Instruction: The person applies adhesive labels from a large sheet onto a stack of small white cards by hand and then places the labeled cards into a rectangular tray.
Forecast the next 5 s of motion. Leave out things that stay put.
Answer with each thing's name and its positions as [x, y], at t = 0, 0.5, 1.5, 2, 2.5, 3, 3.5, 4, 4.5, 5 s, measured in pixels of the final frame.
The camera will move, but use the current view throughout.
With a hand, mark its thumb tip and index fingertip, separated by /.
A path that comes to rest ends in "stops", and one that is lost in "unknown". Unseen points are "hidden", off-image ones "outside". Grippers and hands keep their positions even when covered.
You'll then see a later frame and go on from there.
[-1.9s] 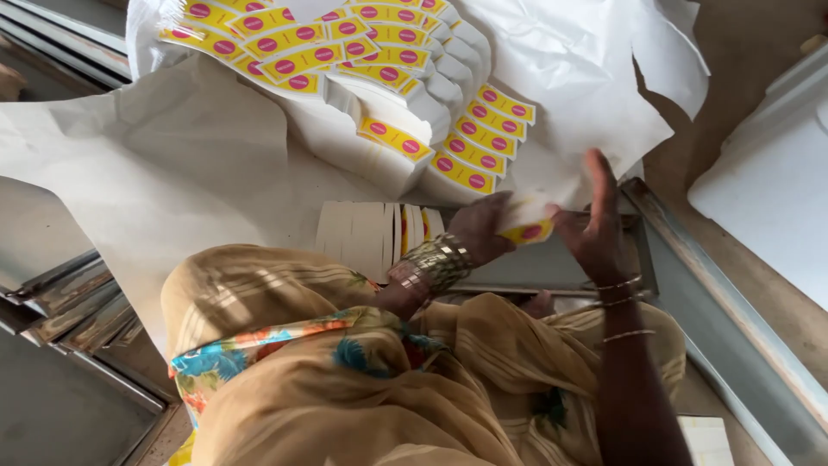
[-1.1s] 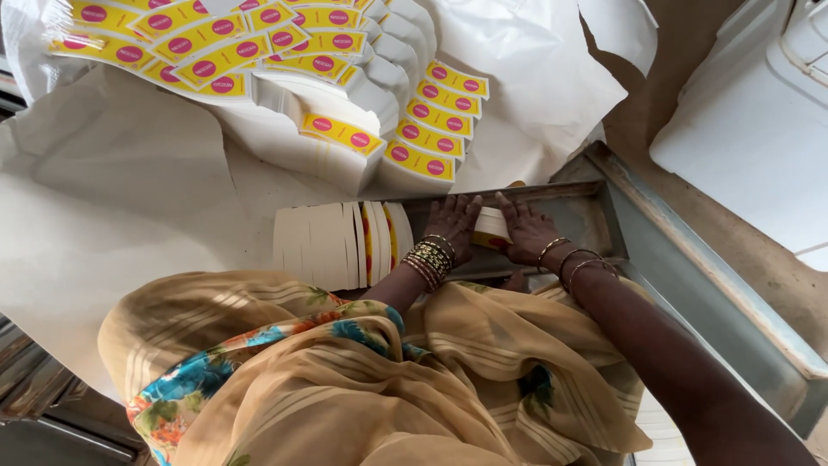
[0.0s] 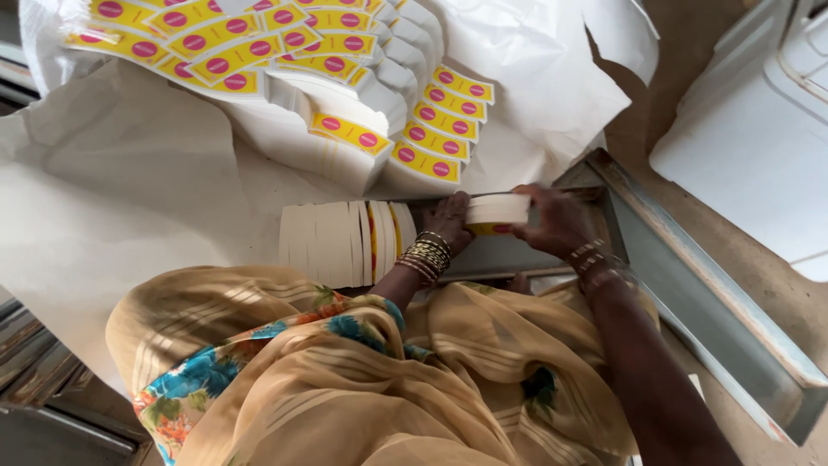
bundle of yellow-printed white cards: [497, 214] [500, 228] [492, 216] [502, 227] [415, 225] [405, 233] stops
left hand: [469, 236]/[472, 201] [476, 241]/[476, 206] [492, 228]/[481, 193] [429, 241]/[431, 233] [392, 226]/[395, 196] [401, 222]/[382, 188] [379, 212]/[376, 193] [382, 215]/[378, 195] [392, 218]/[389, 191] [396, 220]/[394, 197]
right hand: [511, 238]/[517, 195] [505, 247]/[516, 205] [491, 239]/[503, 203] [501, 237]/[518, 211] [406, 238]/[440, 215] [413, 257]/[418, 242] [411, 258]/[417, 249] stops

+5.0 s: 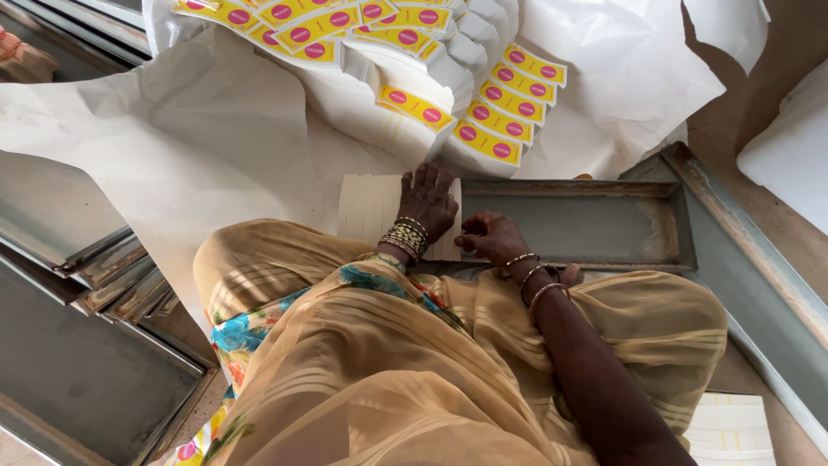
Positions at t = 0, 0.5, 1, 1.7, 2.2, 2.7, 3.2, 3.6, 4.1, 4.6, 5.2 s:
bundle of yellow-printed white cards: hidden hidden hidden hidden [481, 120] [481, 120] [481, 120] [478, 128] [493, 121] [499, 99] [493, 104]
left hand: [450, 201]/[450, 178] [472, 210]/[464, 172] [472, 217]/[479, 190] [467, 233]/[464, 223] [463, 236]/[464, 222] [464, 235]/[462, 222] [465, 235]/[464, 222] [468, 231]/[464, 221] [468, 143]/[465, 124] [464, 74]/[454, 51] [459, 91]/[447, 59]
right hand: [457, 240]/[464, 233] [459, 243]/[462, 235] [466, 243]/[466, 241] [499, 178]/[510, 159] [489, 170]/[490, 128] [490, 166]/[488, 135] [486, 173]/[490, 139] [486, 161]/[485, 138] [477, 145]/[474, 121] [475, 141]/[479, 142] [466, 140]/[465, 134]

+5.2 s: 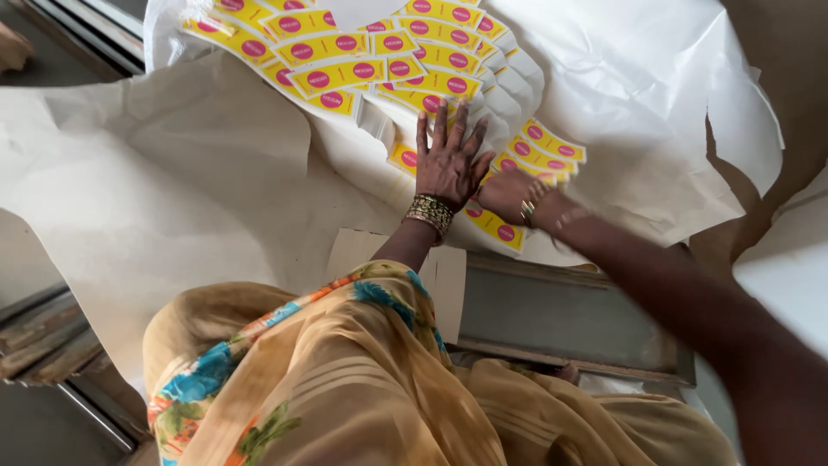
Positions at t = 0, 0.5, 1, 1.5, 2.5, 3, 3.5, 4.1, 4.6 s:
bundle of yellow-printed white cards: [520, 171] [521, 194] [517, 160] [517, 193] [517, 191] [520, 174] [514, 188] [502, 184] [511, 179]
right hand: [485, 200]/[483, 193] [495, 230]/[493, 210] [498, 198]/[492, 196] [508, 228]/[505, 211] [483, 208]/[492, 201] [501, 212]/[498, 210] [497, 221]/[499, 211] [501, 205]/[507, 190] [528, 198]/[537, 179]

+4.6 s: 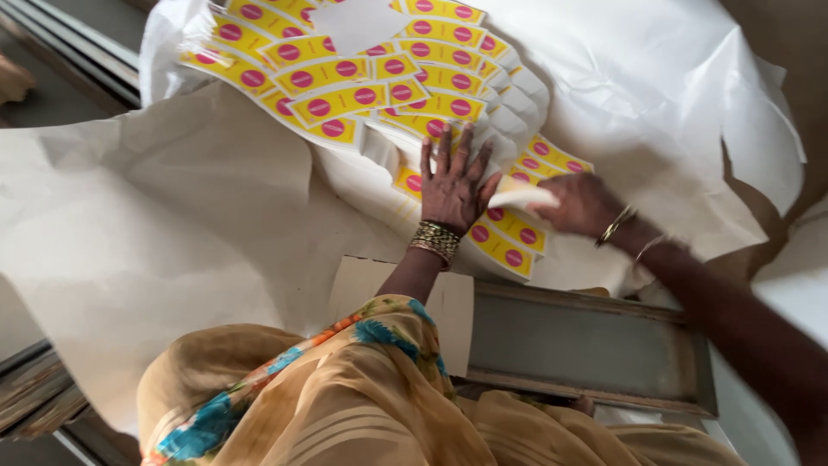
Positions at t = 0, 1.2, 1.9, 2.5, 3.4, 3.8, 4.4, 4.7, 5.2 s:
bundle of yellow-printed white cards: [523, 195] [551, 341] [523, 319] [530, 365] [553, 306] [567, 315] [546, 316] [581, 315] [564, 306]
left hand: [497, 178]/[488, 143] [522, 322]/[519, 301] [502, 298]/[508, 295] [553, 323]/[552, 325] [516, 313]/[527, 279] [531, 321]/[534, 294] [530, 323]/[537, 296] [581, 338]/[604, 303] [535, 311]/[546, 278]
right hand: [540, 214]/[550, 194] [572, 350]/[571, 337] [544, 328]/[541, 306] [576, 403]/[595, 344] [568, 332]/[572, 286] [577, 333]/[595, 302] [565, 334]/[568, 305] [560, 328]/[576, 285] [575, 330]/[592, 281]

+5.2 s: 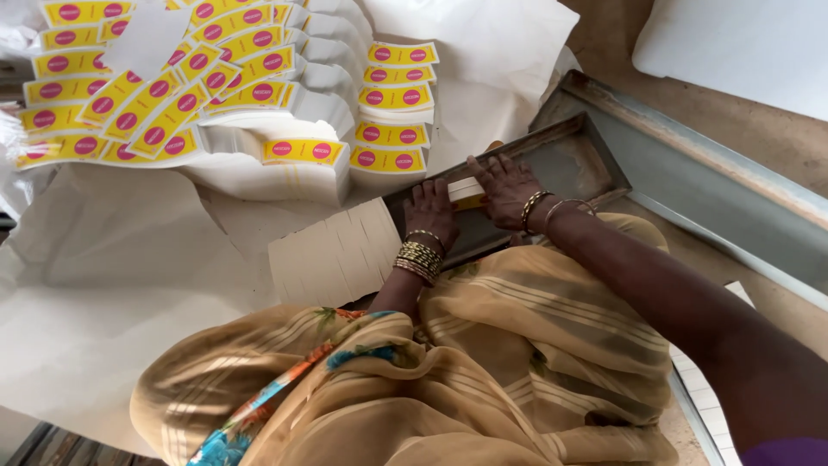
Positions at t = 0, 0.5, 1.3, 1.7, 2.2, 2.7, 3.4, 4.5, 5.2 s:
bundle of yellow-printed white cards: [466, 193] [468, 192] [467, 208] [446, 208] [413, 238] [414, 233] [419, 245] [410, 242] [396, 253]
left hand: [449, 211]/[440, 180] [446, 206]/[443, 177] [443, 225]/[437, 195] [413, 233]/[407, 198] [409, 227]/[383, 194] [415, 231]/[389, 195] [419, 235]/[419, 213] [411, 235]/[395, 200] [331, 166]/[310, 139]
right hand: [482, 206]/[472, 159] [491, 200]/[474, 157] [496, 220]/[497, 198] [457, 239]/[470, 219] [421, 254]/[429, 242] [425, 249]/[429, 239] [422, 245]/[420, 230] [417, 252]/[422, 237] [431, 201]/[434, 192]

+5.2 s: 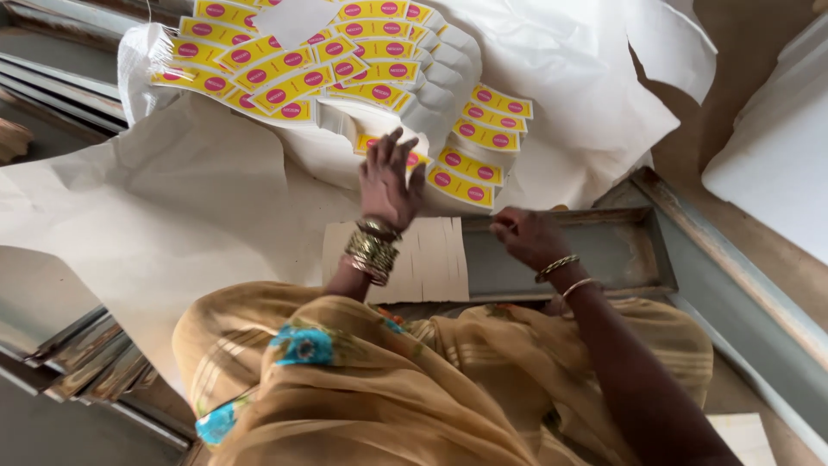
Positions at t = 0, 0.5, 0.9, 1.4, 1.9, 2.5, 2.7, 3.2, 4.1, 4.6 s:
bundle of yellow-printed white cards: [492, 119] [492, 119] [476, 124] [486, 124] [486, 131] [521, 61] [536, 128] [523, 236] [519, 254] [509, 257]
left hand: [425, 167]/[416, 137] [448, 107]/[427, 77] [448, 109]/[426, 76] [448, 113]/[426, 79] [450, 123]/[427, 75] [445, 125]/[426, 78] [447, 105]/[425, 69] [469, 223]/[481, 218] [471, 235]/[465, 221] [472, 239]/[475, 222]
right hand: [494, 228]/[497, 221] [480, 175]/[483, 132] [480, 159]/[466, 125] [462, 141]/[467, 141] [479, 150]/[475, 142] [525, 57]/[523, 45] [545, 125]/[555, 115] [542, 237]/[540, 232] [522, 261]/[533, 249] [529, 260]/[535, 242]

